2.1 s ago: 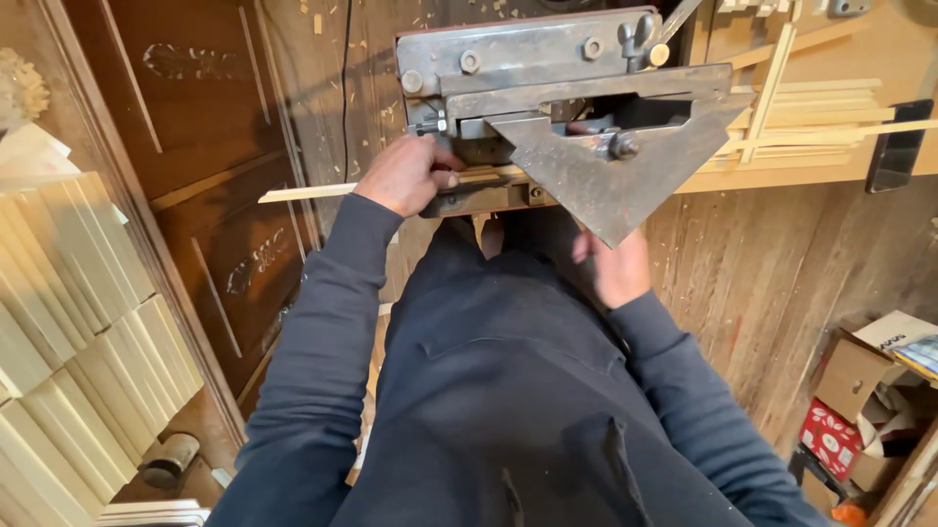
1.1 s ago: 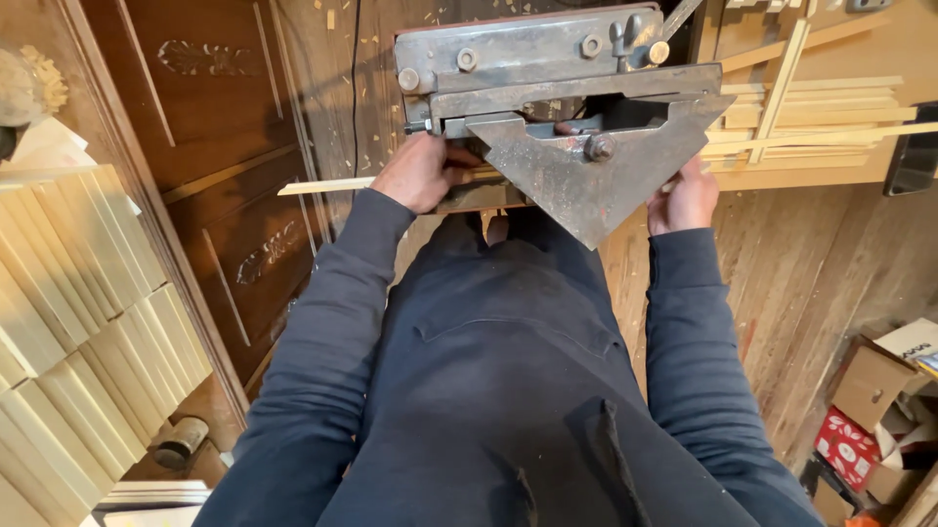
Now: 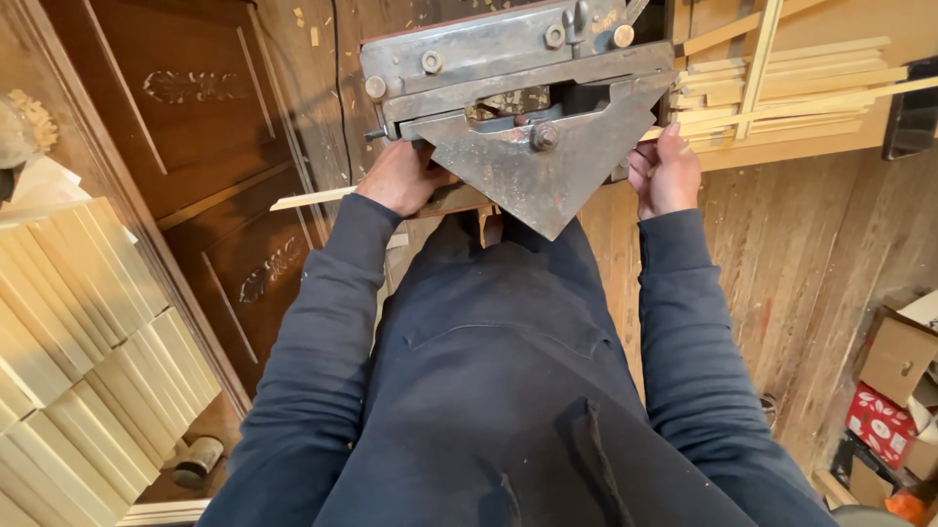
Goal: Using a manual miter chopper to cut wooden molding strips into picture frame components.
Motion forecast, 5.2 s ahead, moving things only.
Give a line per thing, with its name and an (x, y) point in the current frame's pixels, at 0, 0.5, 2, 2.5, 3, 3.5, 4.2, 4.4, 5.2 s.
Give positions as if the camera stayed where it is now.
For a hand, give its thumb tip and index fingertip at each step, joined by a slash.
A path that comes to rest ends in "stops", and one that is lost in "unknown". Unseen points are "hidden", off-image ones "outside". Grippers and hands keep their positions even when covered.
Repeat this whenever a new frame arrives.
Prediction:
right hand: (677, 125)/(644, 132) (684, 140)/(655, 141) (585, 144)/(590, 131) (584, 152)/(583, 139) (584, 158)/(581, 139) (581, 161)/(577, 138) (572, 162)/(574, 143) (573, 155)/(574, 139) (579, 161)/(576, 144)

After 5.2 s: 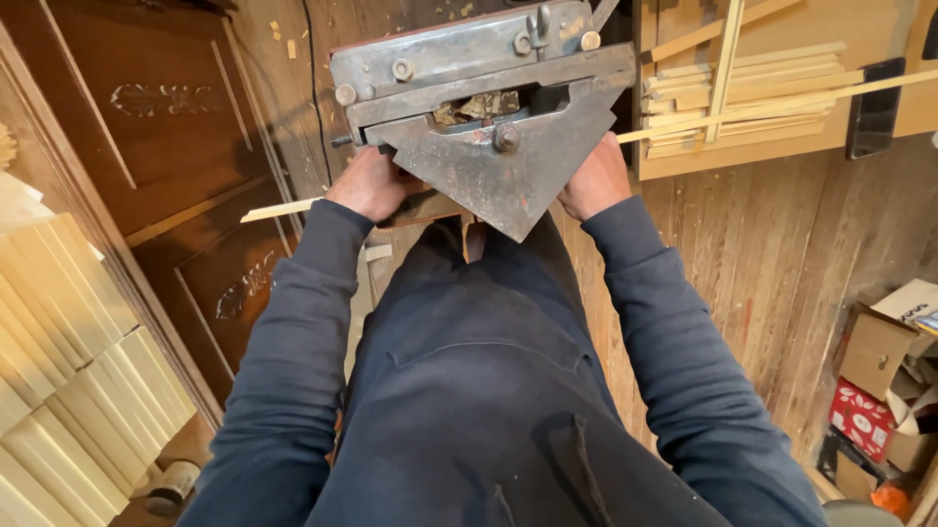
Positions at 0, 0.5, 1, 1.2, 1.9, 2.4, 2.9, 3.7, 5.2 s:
long wooden molding strip: (627, 138) (627, 137) (646, 118) (646, 114) (632, 118) (620, 123) (622, 123) (627, 119) (623, 113)
right hand: (550, 169)/(546, 153) (537, 167)/(536, 141) (545, 161)/(556, 130) (543, 159)/(558, 124) (535, 156)/(541, 138) (543, 155)/(539, 134) (541, 156)/(540, 134) (536, 155)/(541, 135) (533, 156)/(534, 136)

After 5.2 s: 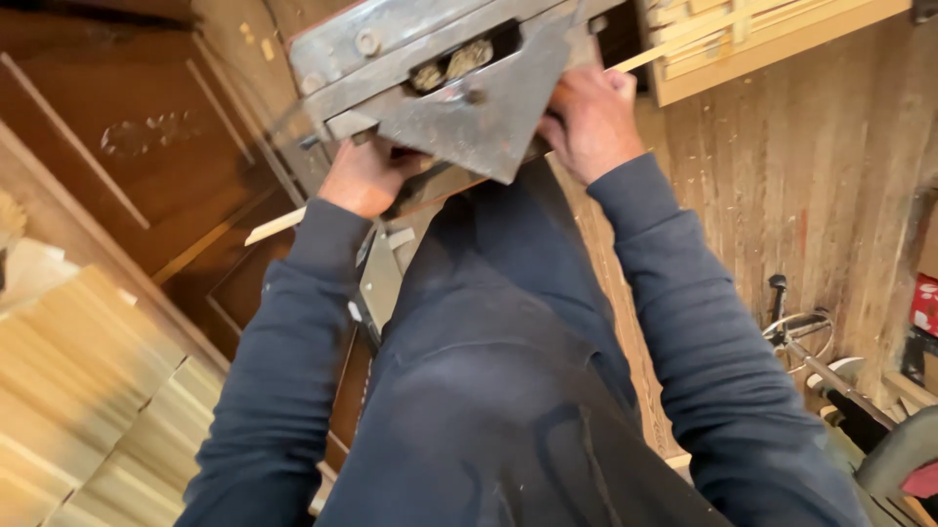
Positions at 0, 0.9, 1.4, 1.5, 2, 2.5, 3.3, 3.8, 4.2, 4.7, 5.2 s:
long wooden molding strip: (627, 64) (611, 85) (614, 90) (616, 84) (627, 80) (626, 82) (607, 89) (608, 78) (614, 83) (623, 82) (638, 101)
right hand: (535, 129)/(532, 108) (538, 130)/(526, 105) (539, 129)/(535, 108) (537, 135)/(533, 112) (537, 129)/(532, 105) (539, 131)/(535, 105) (542, 130)/(534, 111) (533, 124)/(526, 107) (539, 125)/(535, 104) (540, 129)/(535, 108) (557, 131)/(535, 101)

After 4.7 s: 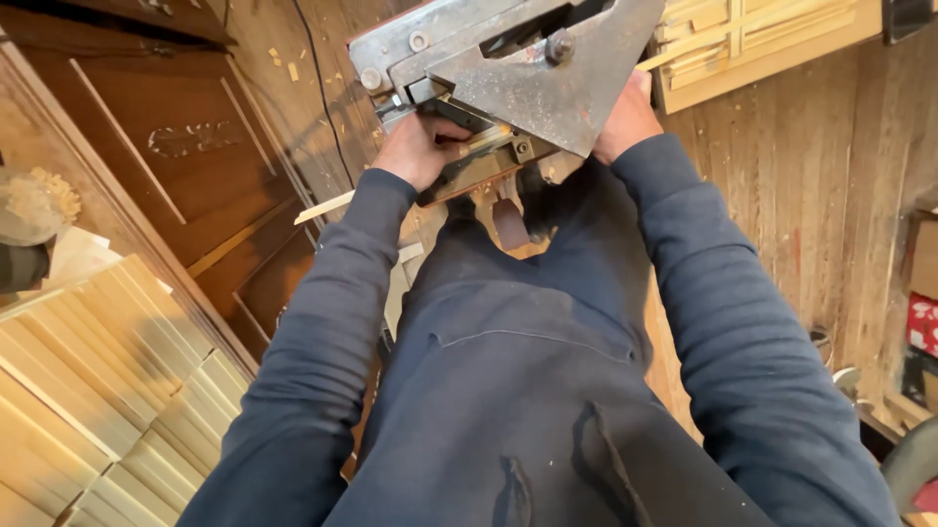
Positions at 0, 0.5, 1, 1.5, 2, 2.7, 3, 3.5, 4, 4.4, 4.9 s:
long wooden molding strip: (651, 63) (664, 81) (718, 48) (663, 65) (663, 68) (663, 69) (660, 67) (658, 67) (672, 60) (604, 129) (567, 142)
small wooden stick: hidden hidden hidden (636, 105) hidden hidden hidden (494, 216) (489, 208) (490, 214) (488, 204)
left hand: (459, 153)/(461, 135) (457, 157)/(460, 131) (463, 164)/(459, 145) (464, 162)/(469, 144) (466, 163)/(468, 148) (466, 164)/(465, 147) (466, 163)/(461, 147) (460, 160)/(459, 145) (459, 158)/(440, 147) (362, 262)/(357, 293) (310, 293)/(312, 319)
right hand: (568, 111)/(564, 92) (585, 113)/(565, 84) (613, 89)/(613, 74) (631, 129)/(634, 104) (535, 166)/(526, 167) (549, 175)/(530, 164) (532, 176)/(525, 176) (474, 210)/(463, 148) (472, 202)/(469, 140) (473, 209)/(467, 161) (473, 203)/(464, 160)

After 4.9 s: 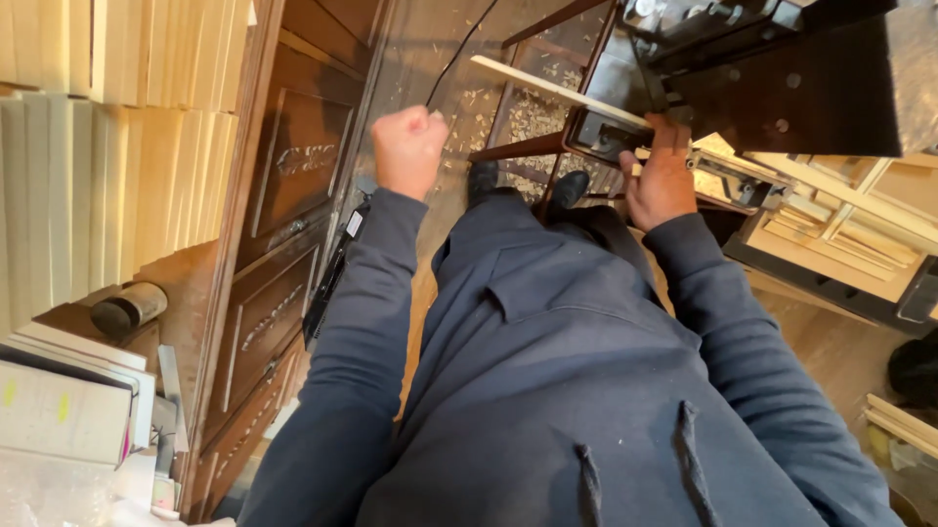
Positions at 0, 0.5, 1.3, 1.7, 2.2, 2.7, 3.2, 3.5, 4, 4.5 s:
long wooden molding strip: (762, 158) (771, 160) (793, 173) (807, 171) (804, 184) (811, 188) (803, 188) (828, 178) (805, 205) (814, 186)
small wooden stick: (636, 170) (640, 167) (637, 172) (642, 168) (648, 184) (662, 186) (641, 191) (667, 176) (645, 206) (658, 183)
left hand: (438, 119)/(416, 144) (354, 155)/(402, 101) (437, 211)/(441, 203) (452, 222)/(447, 222) (447, 199)/(440, 197) (429, 196)/(421, 192) (431, 191)/(422, 185) (431, 189)/(424, 182) (458, 176)/(453, 169) (464, 150)/(463, 144)
right hand: (625, 161)/(652, 119) (633, 151)/(658, 112) (628, 146)/(657, 106) (633, 154)/(663, 112) (633, 169)/(663, 129) (655, 165)/(685, 124) (633, 176)/(658, 133) (659, 167)/(686, 123) (641, 187)/(666, 147) (652, 168)/(681, 125)

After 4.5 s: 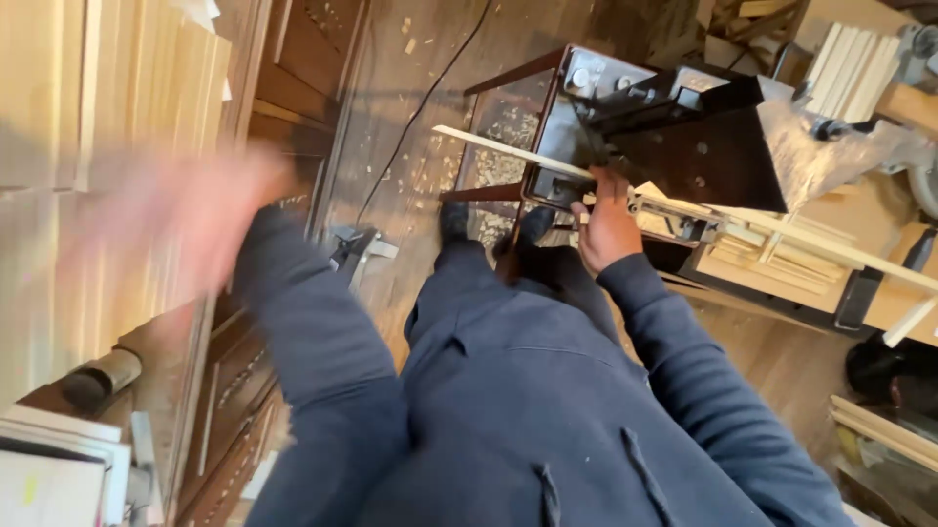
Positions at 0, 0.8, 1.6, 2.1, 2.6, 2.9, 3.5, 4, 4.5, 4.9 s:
long wooden molding strip: (711, 214) (688, 207) (686, 202) (729, 211) (771, 184) (799, 172) (796, 170) (585, 143) (586, 142) (580, 137)
small wooden stick: (583, 218) (571, 220) (570, 216) (575, 214) (572, 200) (580, 192) (578, 179) (584, 175) (588, 174) (595, 170)
left hand: (413, 196)/(412, 191) (423, 140)/(417, 114) (428, 143)/(423, 131) (355, 89)/(375, 64) (550, 125)/(519, 128) (552, 140)/(535, 137) (549, 137)/(530, 136) (555, 132)/(539, 130) stops
right hand: (577, 205)/(596, 167) (561, 210)/(579, 172) (561, 204)/(578, 166) (572, 199)/(597, 157) (572, 187)/(594, 152) (580, 177)/(604, 144) (577, 166)/(603, 140) (584, 159)/(606, 143) (590, 159)/(611, 139) (600, 156)/(602, 151)

